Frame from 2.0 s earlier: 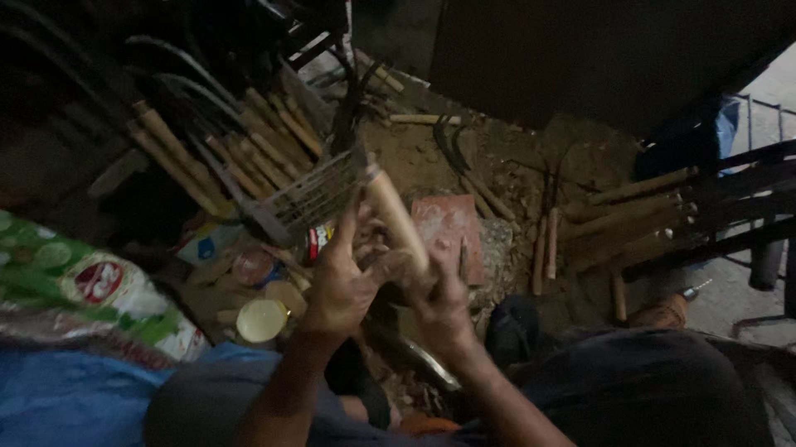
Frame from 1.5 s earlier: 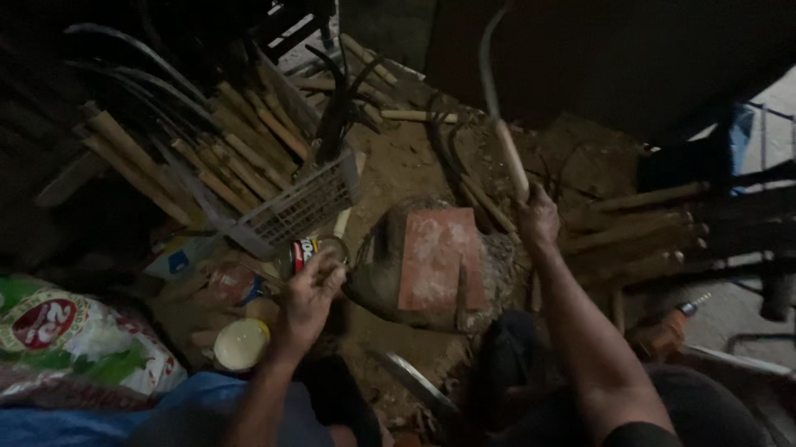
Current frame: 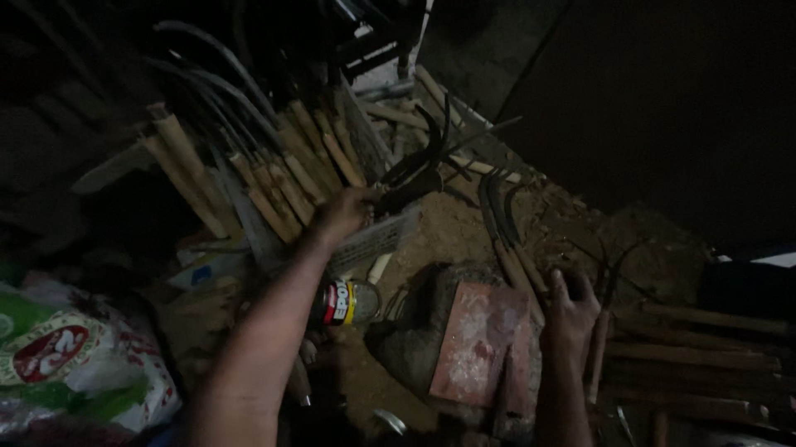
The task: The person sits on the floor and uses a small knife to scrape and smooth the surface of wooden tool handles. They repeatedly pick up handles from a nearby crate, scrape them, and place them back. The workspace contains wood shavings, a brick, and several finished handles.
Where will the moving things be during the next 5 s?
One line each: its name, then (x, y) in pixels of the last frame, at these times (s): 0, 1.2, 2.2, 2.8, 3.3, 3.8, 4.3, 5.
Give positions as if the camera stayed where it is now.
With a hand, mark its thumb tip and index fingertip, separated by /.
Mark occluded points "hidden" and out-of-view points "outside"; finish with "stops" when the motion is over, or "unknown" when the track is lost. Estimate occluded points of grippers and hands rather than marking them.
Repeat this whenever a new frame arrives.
long sickle with knotted wooden handle: (354, 199) (316, 267) (339, 303) (340, 325) (282, 339) (330, 337) (361, 311) (435, 325)
left hand: (374, 205)/(387, 190) (276, 268)/(297, 251) outside/(403, 394) outside/(403, 406) outside/(384, 420) outside/(376, 392) (378, 408)/(379, 338) (437, 353)/(436, 323)
right hand: (558, 270)/(560, 267) (415, 383)/(406, 335) outside/(426, 420) outside/(450, 424) outside/(479, 439) (434, 446)/(454, 411) (413, 437)/(423, 405) (505, 365)/(511, 351)

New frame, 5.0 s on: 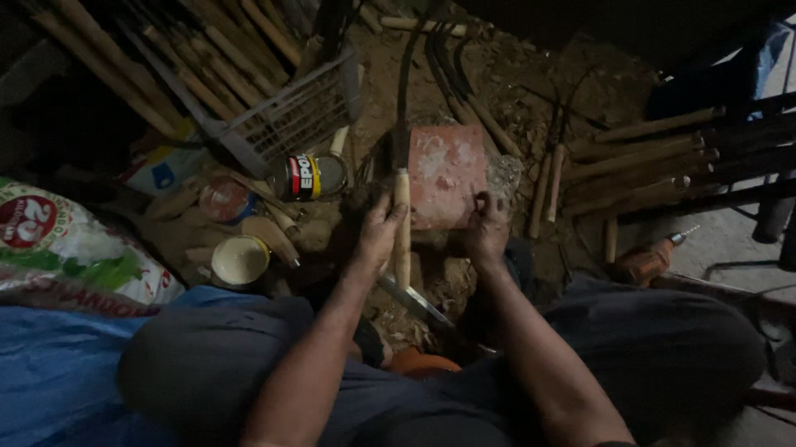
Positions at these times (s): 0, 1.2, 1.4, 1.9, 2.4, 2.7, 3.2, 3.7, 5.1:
long sickle with knotted wooden handle: (402, 180) (400, 197) (398, 194) (415, 148) (422, 143) (425, 153) (425, 158) (418, 161) (419, 153)
small knife: (479, 209) (464, 208) (460, 213) (484, 188) (461, 254) (456, 262) (468, 261) (458, 272) (442, 230)
left hand: (407, 202)/(403, 180) (408, 209)/(410, 198) (406, 208)/(408, 196) (406, 183)/(416, 166) (394, 172)/(439, 192) (392, 188)/(439, 203) (396, 186)/(444, 207) (395, 190)/(435, 206) (402, 171)/(426, 188)
right hand: (473, 207)/(476, 193) (466, 213)/(460, 205) (467, 220)/(461, 212) (495, 208)/(494, 191) (478, 268)/(471, 244) (469, 271)/(461, 257) (495, 282)/(479, 254) (495, 306)/(466, 273) (459, 247)/(447, 227)

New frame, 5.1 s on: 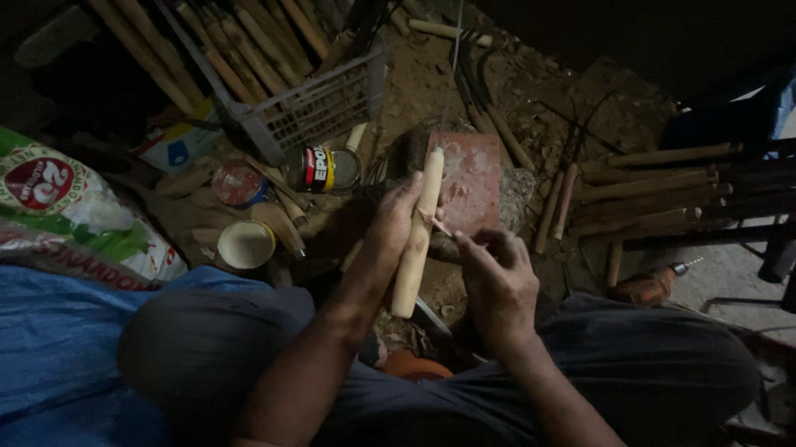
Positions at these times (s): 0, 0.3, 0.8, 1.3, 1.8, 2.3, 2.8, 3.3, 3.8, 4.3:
long sickle with knotted wooden handle: (435, 158) (439, 167) (446, 168) (440, 167) (445, 171) (440, 173) (444, 173) stops
small knife: (453, 236) (447, 251) (461, 251) (447, 268) (461, 252) (444, 267) (452, 260) (446, 259) (445, 266) (454, 247)
left hand: (416, 174)/(438, 193) (415, 181)/(440, 201) (419, 185)/(450, 202) (417, 186)/(442, 199) (419, 188)/(453, 195) (415, 189)/(443, 200) (420, 192)/(444, 203) (420, 196)/(442, 193) (415, 194)/(448, 197) (421, 201)/(446, 196)
right hand: (467, 255)/(458, 234) (466, 271)/(449, 248) (474, 273)/(471, 253) (464, 283)/(453, 265) (466, 269)/(462, 250) (456, 286)/(449, 267) (462, 280)/(455, 255) (464, 272)/(450, 251) (457, 287)/(444, 263) (469, 262)/(458, 239)

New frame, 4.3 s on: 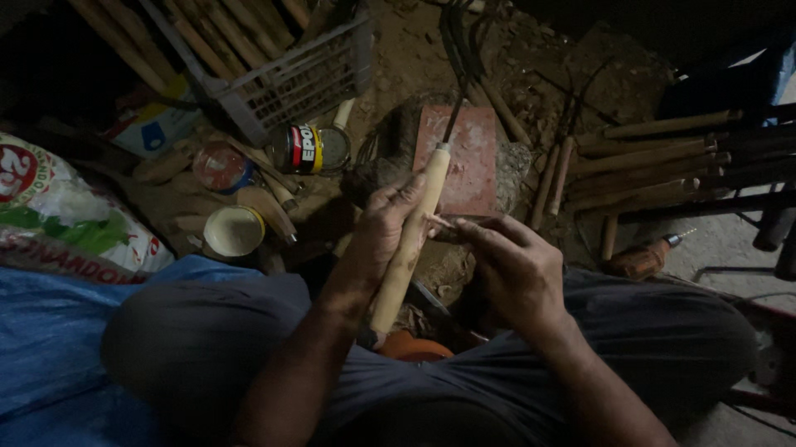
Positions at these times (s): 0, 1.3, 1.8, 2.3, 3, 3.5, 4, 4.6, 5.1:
long sickle with knotted wooden handle: (440, 155) (437, 155) (436, 154) (437, 152) (435, 153) (436, 155) (422, 144) (404, 146) (402, 149)
small knife: (453, 227) (462, 229) (440, 244) (441, 251) (441, 250) (447, 229) (481, 178) (461, 184) (462, 185)
left hand: (418, 180)/(443, 174) (409, 175)/(438, 194) (407, 176)/(440, 183) (408, 174)/(441, 184) (411, 176)/(431, 187) (406, 172)/(435, 181) (412, 172)/(427, 159) (419, 179)/(408, 152) (421, 179)/(405, 154)
right hand: (469, 241)/(457, 218) (479, 251)/(478, 223) (453, 260)/(447, 240) (457, 268)/(446, 246) (458, 259)/(442, 247) (465, 243)/(456, 223) (478, 185)/(483, 178) (461, 192)/(467, 181) (465, 191)/(468, 182)

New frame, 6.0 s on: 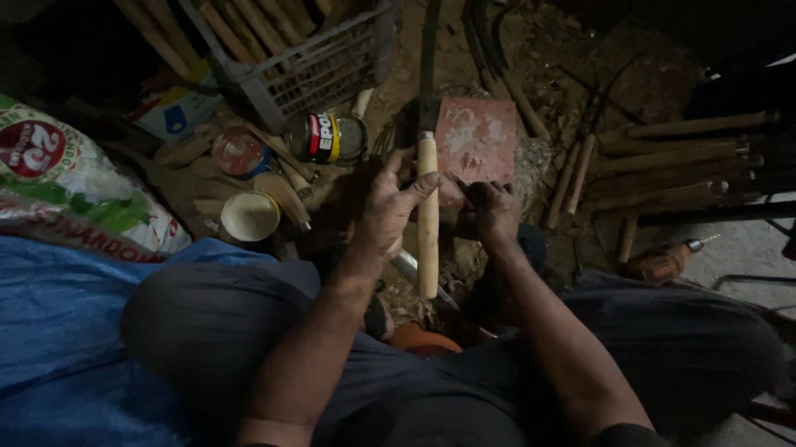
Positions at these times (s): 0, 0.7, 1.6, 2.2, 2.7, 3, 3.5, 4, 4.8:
long sickle with knotted wooden handle: (427, 143) (411, 142) (565, 142) (555, 160) (551, 161) (552, 163) (559, 160) stops
left hand: (434, 176)/(430, 156) (423, 174)/(417, 147) (435, 198)/(425, 156) (428, 212)/(418, 172) (425, 216)/(417, 190) (423, 223)/(419, 196) (448, 208)/(443, 182) (451, 201)/(442, 174) (451, 197)/(441, 170)
right hand: (473, 199)/(472, 190) (431, 247)/(438, 204) (539, 196)/(555, 192) (545, 195)/(542, 202) (543, 195)/(541, 202) (535, 197)/(535, 203) (555, 184)/(551, 188) (551, 184)/(556, 190) (547, 194)/(557, 193)

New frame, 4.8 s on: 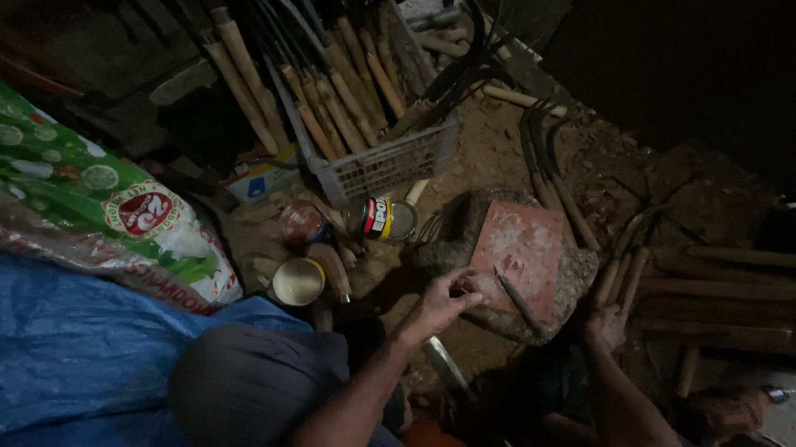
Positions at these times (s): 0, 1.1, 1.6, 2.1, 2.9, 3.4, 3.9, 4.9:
hooked sickle with pale wooden handle: hidden hidden hidden (334, 79) (327, 81) (321, 68) (326, 121) (306, 226)
left hand: (488, 294)/(481, 263) (482, 286)/(478, 259) (389, 161)/(385, 150) (351, 79)/(336, 74) (351, 60)/(344, 56) (360, 44)/(345, 23) (274, 70)/(286, 68) (357, 290)/(336, 203)
right hand: (592, 300)/(604, 299) (593, 293)/(617, 295) (592, 239)/(607, 224) (443, 295)/(441, 275) (445, 274)/(447, 254) (460, 283)/(460, 269) (444, 249)/(448, 213) (482, 317)/(499, 288)

